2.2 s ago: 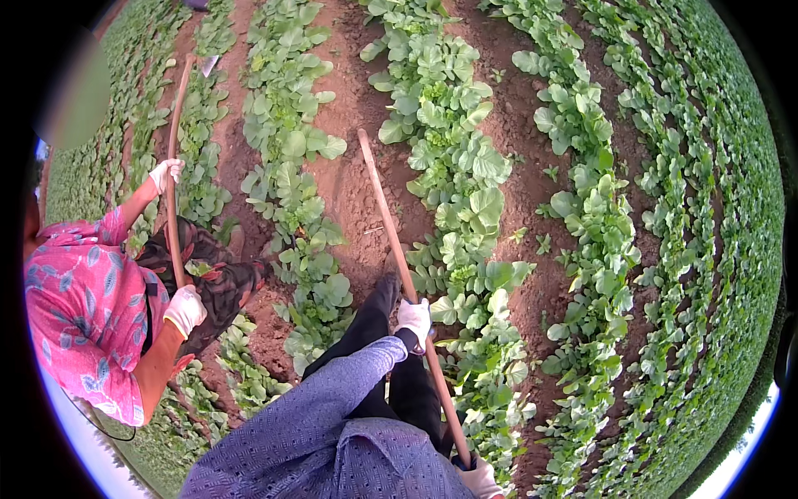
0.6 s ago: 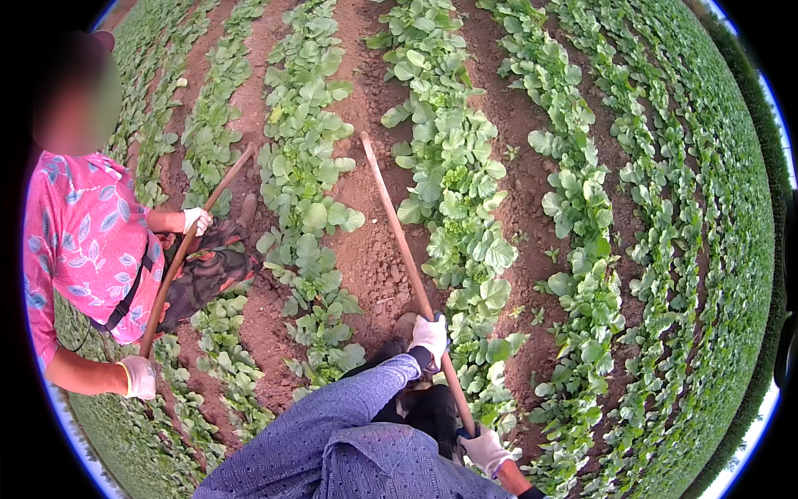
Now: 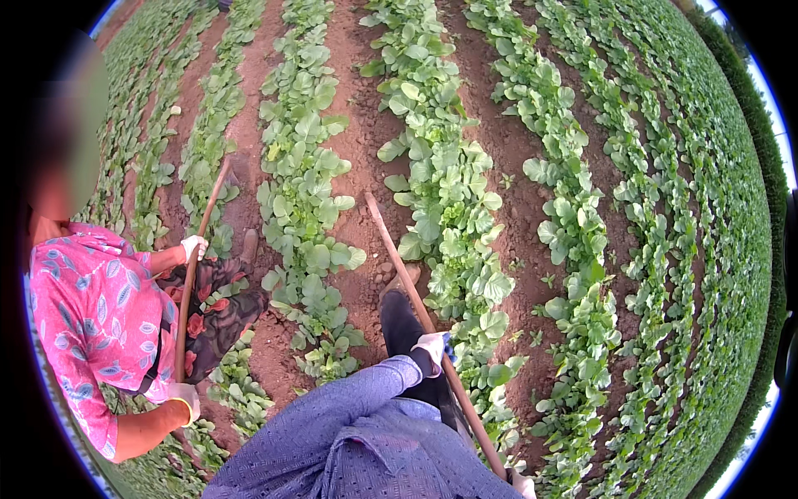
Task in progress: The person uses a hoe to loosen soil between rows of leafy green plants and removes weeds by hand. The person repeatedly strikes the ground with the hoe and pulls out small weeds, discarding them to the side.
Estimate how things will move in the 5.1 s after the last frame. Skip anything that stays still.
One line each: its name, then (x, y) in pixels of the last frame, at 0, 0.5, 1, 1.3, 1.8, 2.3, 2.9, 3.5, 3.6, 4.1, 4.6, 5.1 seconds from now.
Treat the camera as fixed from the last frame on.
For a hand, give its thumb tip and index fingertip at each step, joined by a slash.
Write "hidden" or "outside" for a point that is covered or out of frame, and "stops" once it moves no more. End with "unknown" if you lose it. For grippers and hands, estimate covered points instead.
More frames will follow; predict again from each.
long wooden-handled hoe: (428, 327) (432, 237) (409, 199) (375, 100) (369, 156) (371, 114) (408, 157) (379, 96) (369, 68) (386, 70) (383, 51) (383, 16)
left hand: (446, 331)/(449, 339) (449, 248)/(446, 254) (433, 223)/(437, 228) (383, 98)/(380, 105) (379, 180)/(378, 184) (378, 112)/(375, 118) (427, 180)/(423, 185) (392, 99)/(389, 106) (381, 71)/(376, 76) (401, 85)/(400, 93) (400, 73)/(398, 77) (396, 29)/(396, 31)
right hand: (492, 482)/(503, 476) (466, 413)/(477, 411) (473, 367)/(484, 363) (384, 189)/(392, 196) (401, 285)/(412, 292) (390, 221)/(403, 229) (440, 310)/(453, 309) (414, 206)/(430, 211) (390, 149)/(405, 155) (410, 101)/(428, 117) (419, 45)/(431, 56) (423, 13)/(431, 24)

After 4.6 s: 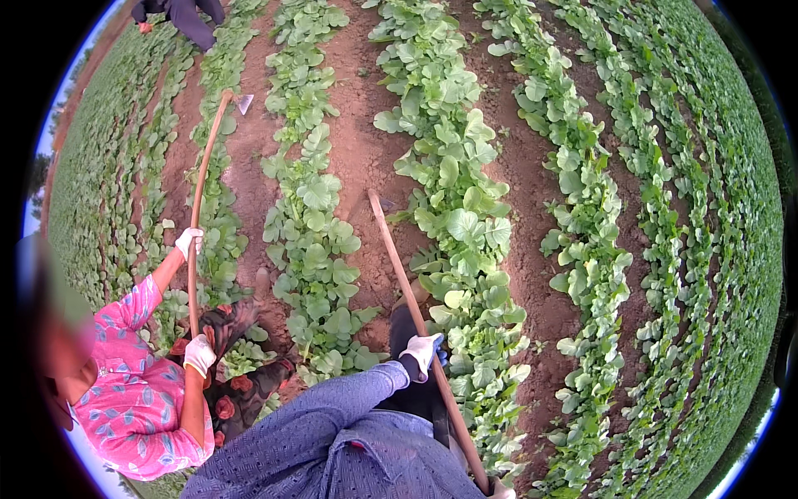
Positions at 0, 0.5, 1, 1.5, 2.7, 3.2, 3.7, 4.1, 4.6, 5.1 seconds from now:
long wooden-handled hoe: (421, 329) (413, 234) (364, 139) (384, 138) (391, 190) (386, 193) (372, 93) (400, 122) (391, 84) (387, 73)
left hand: (441, 335)/(440, 343) (433, 245)/(433, 252) (373, 135)/(370, 144) (399, 144)/(394, 151) (419, 218)/(418, 227) (416, 223)/(413, 231) (383, 92)/(381, 100) (421, 136)/(415, 143) (410, 111)/(413, 115) (412, 109)/(414, 117)
right hand: (476, 481)/(484, 472) (489, 428)/(495, 421) (381, 254)/(385, 261) (425, 307)/(435, 306) (458, 391)/(464, 389) (456, 385)/(462, 383) (393, 219)/(407, 221) (416, 227)/(428, 241) (423, 120)/(440, 140) (430, 51)/(457, 74)

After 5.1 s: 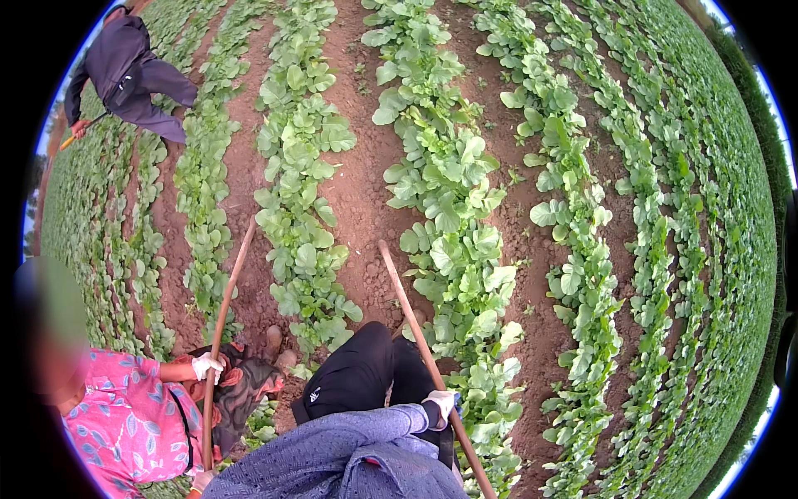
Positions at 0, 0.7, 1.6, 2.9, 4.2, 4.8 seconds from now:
long wooden-handled hoe: (431, 364) (360, 96) (364, 103) (375, 154) (373, 153) (368, 151)
left hand: (455, 397)/(457, 402) (367, 82)/(366, 90) (373, 115)/(367, 121) (413, 182)/(420, 187) (412, 194)/(422, 193) (411, 193)/(420, 191)
right hand: outside (390, 211)/(406, 212) (368, 178)/(384, 192) (461, 111)/(460, 112) (402, 112)/(399, 119) (395, 123)/(394, 128)

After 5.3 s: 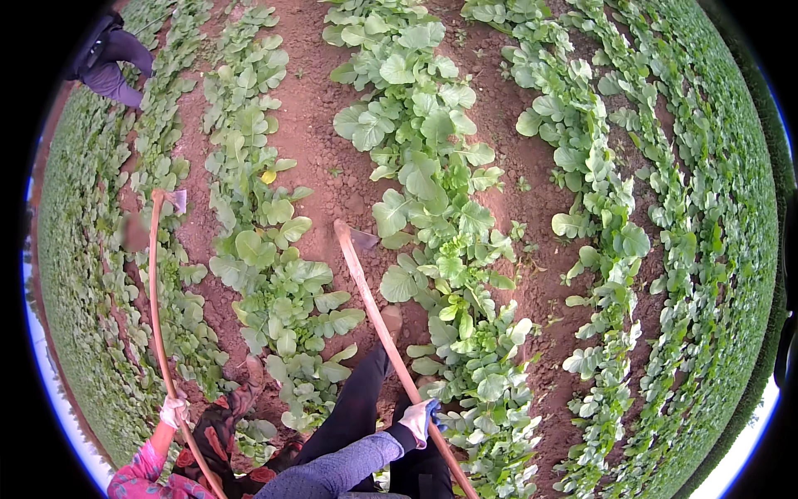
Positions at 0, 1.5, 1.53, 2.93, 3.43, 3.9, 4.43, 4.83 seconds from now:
long wooden-handled hoe: (393, 353) (312, 129) (322, 129) (329, 114) (327, 113) (331, 115) stops
left hand: (433, 401)/(439, 405) (328, 127)/(326, 134) (335, 127)/(332, 134) (352, 127)/(358, 130) (355, 126)/(360, 130) (370, 133)/(375, 136) (369, 117)/(376, 124) (371, 123)/(379, 127)
right hand: outside (378, 311)/(411, 304) (387, 315)/(420, 307) (466, 84)/(473, 85) (483, 88)/(491, 93) (338, 61)/(343, 64) (386, 64)/(390, 65) (367, 86)/(370, 89)

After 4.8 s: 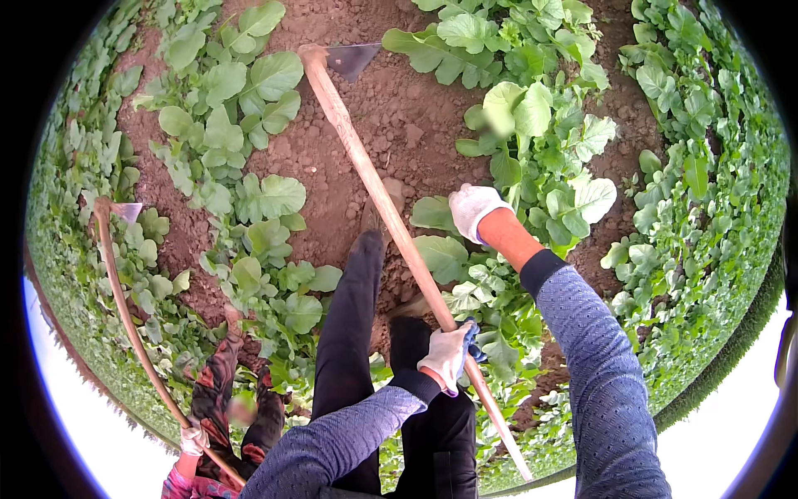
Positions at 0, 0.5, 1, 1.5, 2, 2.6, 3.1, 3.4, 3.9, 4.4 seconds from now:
long wooden-handled hoe: (409, 249) (407, 264) (420, 233) outside outside hidden hidden hidden hidden hidden
left hand: (471, 328)/(476, 326) (464, 323)/(466, 334) (463, 250)/(458, 269) outside (539, 12)/(532, 56) outside outside unknown
right hand: (464, 215)/(465, 210) (503, 492)/(512, 481) outside/(501, 488) (396, 325)/(422, 295) outside unknown

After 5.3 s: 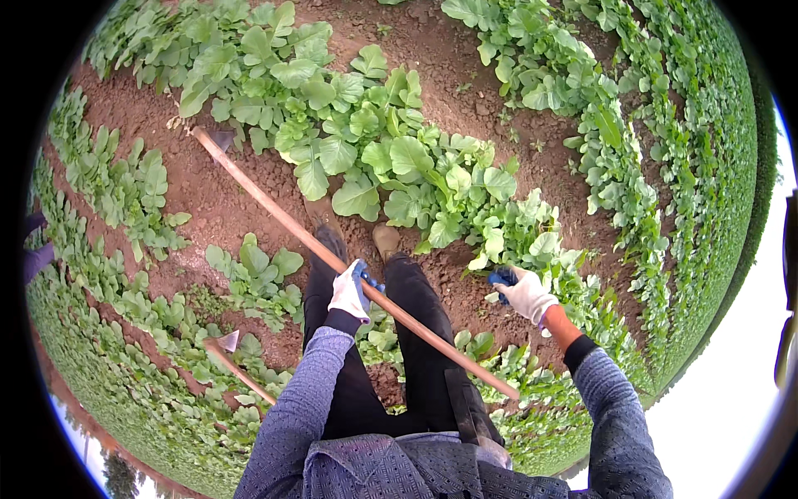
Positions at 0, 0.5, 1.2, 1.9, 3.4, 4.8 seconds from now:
long wooden-handled hoe: (349, 274) (347, 254) (346, 253) (342, 256) (155, 175) (78, 105)
left hand: (358, 261)/(361, 268) (375, 261)/(378, 261) (376, 260)/(378, 264) (373, 262)/(376, 266) (167, 159)/(171, 169) (91, 86)/(88, 95)
right hand: (496, 286)/(500, 275) (472, 156)/(480, 154) (496, 150)/(501, 151) (494, 154)/(497, 149) (297, 297)/(317, 269) (57, 154)/(76, 125)

